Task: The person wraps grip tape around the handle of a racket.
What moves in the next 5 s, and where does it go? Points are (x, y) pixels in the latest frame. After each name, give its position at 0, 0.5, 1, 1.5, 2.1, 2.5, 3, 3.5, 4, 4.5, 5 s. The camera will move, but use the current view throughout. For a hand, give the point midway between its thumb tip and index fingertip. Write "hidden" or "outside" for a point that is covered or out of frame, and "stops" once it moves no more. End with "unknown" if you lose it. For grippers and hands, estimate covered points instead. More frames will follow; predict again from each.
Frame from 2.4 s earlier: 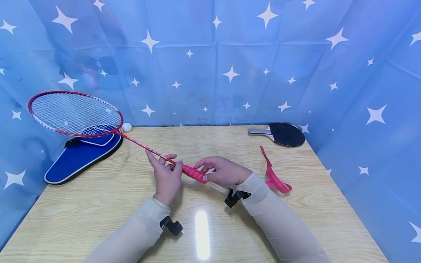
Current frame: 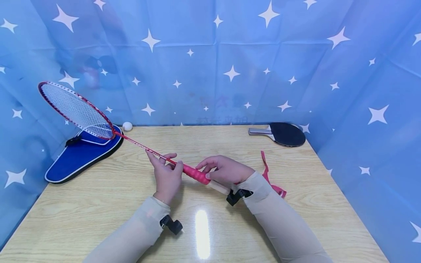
pink grip tape: (270, 184) (270, 187) (271, 187) (270, 187) (265, 175) (262, 175) (235, 185) (233, 185) (234, 184) (234, 184) (206, 178)

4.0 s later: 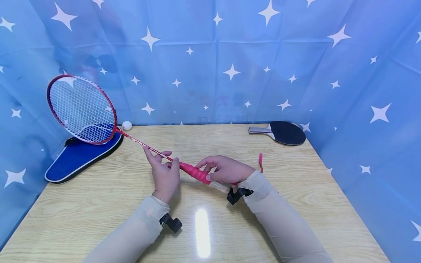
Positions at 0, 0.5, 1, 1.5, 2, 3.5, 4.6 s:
pink grip tape: (234, 183) (234, 183) (205, 177) stops

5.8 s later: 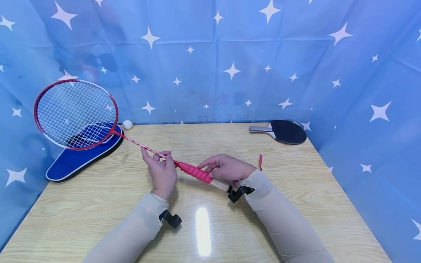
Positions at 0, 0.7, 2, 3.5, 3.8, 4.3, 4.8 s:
left hand: (160, 149) (160, 148) (149, 140) (144, 142) (147, 140) (145, 143) (143, 144)

